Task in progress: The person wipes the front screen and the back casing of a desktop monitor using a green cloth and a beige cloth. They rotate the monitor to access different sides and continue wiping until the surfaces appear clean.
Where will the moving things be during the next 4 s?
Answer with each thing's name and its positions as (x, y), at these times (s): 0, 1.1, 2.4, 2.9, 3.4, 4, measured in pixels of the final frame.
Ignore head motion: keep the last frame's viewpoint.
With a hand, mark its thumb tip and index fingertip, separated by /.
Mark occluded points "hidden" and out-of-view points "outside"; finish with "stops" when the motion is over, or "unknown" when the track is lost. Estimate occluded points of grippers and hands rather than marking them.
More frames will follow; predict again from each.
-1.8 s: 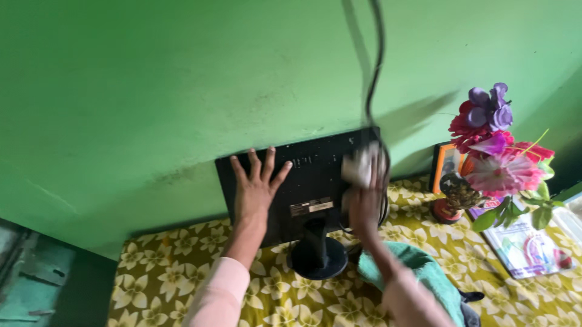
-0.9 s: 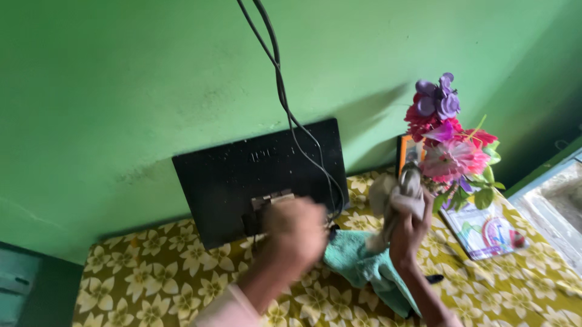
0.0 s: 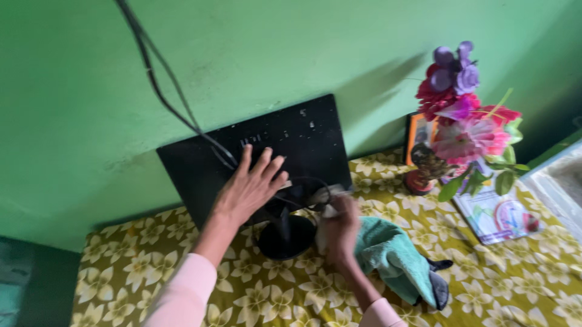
black desktop monitor: (259, 163) (259, 165) (282, 168) (279, 168) (280, 167) (271, 171)
beige cloth: (329, 209) (358, 180) (216, 165) (248, 217) (237, 230) (275, 140)
left hand: (266, 194)/(286, 169) (280, 186)/(306, 177) (204, 183)/(203, 166) (214, 191)/(215, 197) (212, 191)/(214, 196) (205, 199)/(207, 191)
right hand: (330, 209)/(335, 199) (362, 188)/(373, 168) (239, 189)/(212, 161) (250, 244)/(234, 234) (214, 246)/(196, 234) (273, 134)/(275, 116)

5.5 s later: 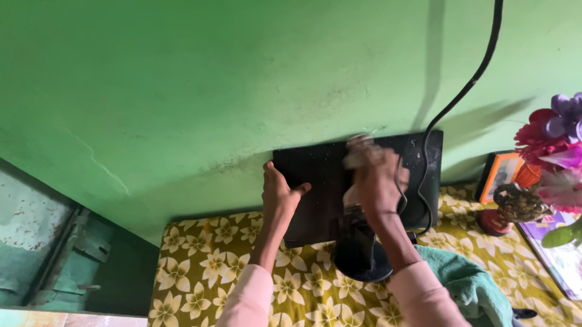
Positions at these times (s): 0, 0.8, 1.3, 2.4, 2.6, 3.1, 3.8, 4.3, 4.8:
beige cloth: (360, 162) (349, 173) (355, 173) (417, 157) (351, 170) (405, 155) (318, 176) (363, 209) (350, 231)
left hand: (309, 183)/(270, 162) (309, 186)/(269, 164) (305, 187)/(269, 161) (306, 187)/(269, 167) (307, 189)/(269, 170) (307, 183)/(269, 165) (294, 171)/(278, 155) (318, 202)/(302, 169) (306, 204)/(338, 182)
right hand: (356, 168)/(355, 153) (361, 181)/(351, 159) (361, 183)/(352, 153) (403, 162)/(407, 147) (359, 178)/(350, 165) (405, 166)/(412, 141) (311, 195)/(310, 168) (379, 221)/(368, 211) (351, 240)/(342, 226)

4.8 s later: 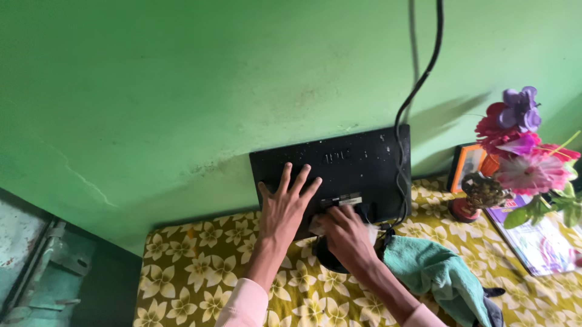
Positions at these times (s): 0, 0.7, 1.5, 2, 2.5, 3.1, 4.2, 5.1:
beige cloth: (332, 224) (360, 232) (347, 238) (368, 266) (359, 265) (370, 229) (346, 216) (349, 251)
left hand: (288, 201)/(318, 178) (306, 214)/(338, 182) (310, 214)/(337, 184) (309, 211)/(336, 181) (308, 215)/(337, 182) (306, 218)/(339, 183) (305, 219)/(338, 187) (310, 221)/(341, 182)
right hand: (333, 233)/(324, 220) (360, 247)/(364, 217) (345, 258)/(331, 235) (330, 280)/(319, 267) (315, 255)/(314, 246) (358, 241)/(356, 232) (348, 232)/(334, 217) (322, 261)/(320, 234)

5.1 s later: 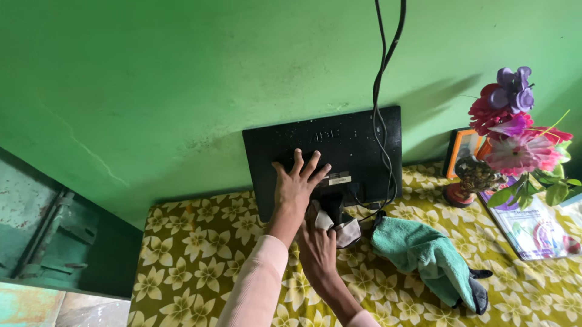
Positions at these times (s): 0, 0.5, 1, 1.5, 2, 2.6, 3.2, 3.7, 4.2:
beige cloth: (335, 228) (329, 233) (333, 191) (338, 208) (340, 199) (330, 164) (311, 159) (305, 157) (310, 146)
left hand: (299, 198)/(330, 161) (299, 192)/(332, 166) (313, 213)/(299, 192) (304, 210)/(324, 176) (300, 212)/(324, 178) (289, 196)/(286, 165) (274, 159)/(256, 134) (264, 165)/(256, 135) (260, 172)/(259, 139)
right hand: (309, 237)/(307, 211) (324, 247)/(315, 228) (341, 211)/(343, 182) (357, 218)/(360, 201) (351, 212)/(353, 208) (308, 176)/(316, 166) (289, 176)/(284, 148) (288, 171)/(285, 144) (297, 155)/(297, 137)

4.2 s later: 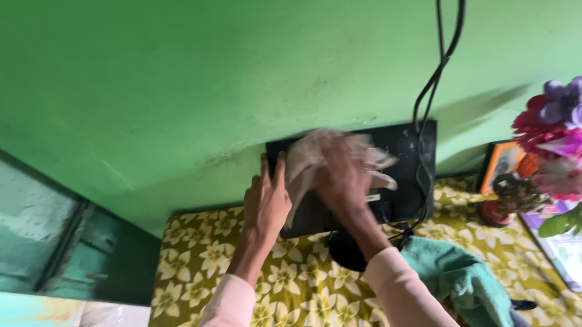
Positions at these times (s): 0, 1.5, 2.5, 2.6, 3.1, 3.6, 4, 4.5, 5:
beige cloth: (332, 163) (303, 198) (279, 163) (295, 182) (306, 215) (303, 174) (300, 190) (303, 226) (309, 215)
left hand: (279, 190)/(279, 156) (307, 213)/(302, 188) (298, 174)/(284, 151) (311, 190)/(302, 165) (303, 224)/(304, 206) (303, 182)/(297, 168) (309, 196)/(302, 172) (316, 222)/(303, 208) (319, 209)/(308, 198)
right hand: (319, 172)/(318, 154) (340, 166)/(347, 150) stops

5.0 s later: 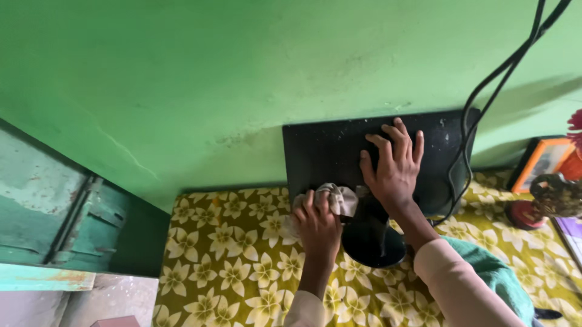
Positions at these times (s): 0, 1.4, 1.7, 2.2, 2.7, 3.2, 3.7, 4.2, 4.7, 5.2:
beige cloth: (324, 203) (310, 166) (316, 201) (317, 189) (315, 163) (316, 184) (315, 182) (319, 163) (320, 162) (326, 180)
left hand: (335, 198)/(324, 185) (332, 170)/(321, 149) (330, 204)/(326, 184) (334, 196)/(331, 177) (338, 171)/(330, 150) (332, 193)/(325, 167) (333, 195)/(321, 169) (347, 174)/(338, 148) (349, 166)/(351, 140) (352, 192)/(354, 162)
right hand: (366, 151)/(373, 136) (363, 151)/(370, 133) (362, 150)/(370, 132) (363, 149)/(371, 133) (364, 152)/(371, 135) (364, 152)/(371, 135) (363, 152)/(371, 135) (362, 150)/(371, 134) (366, 151)/(369, 134) (386, 159)/(375, 145)

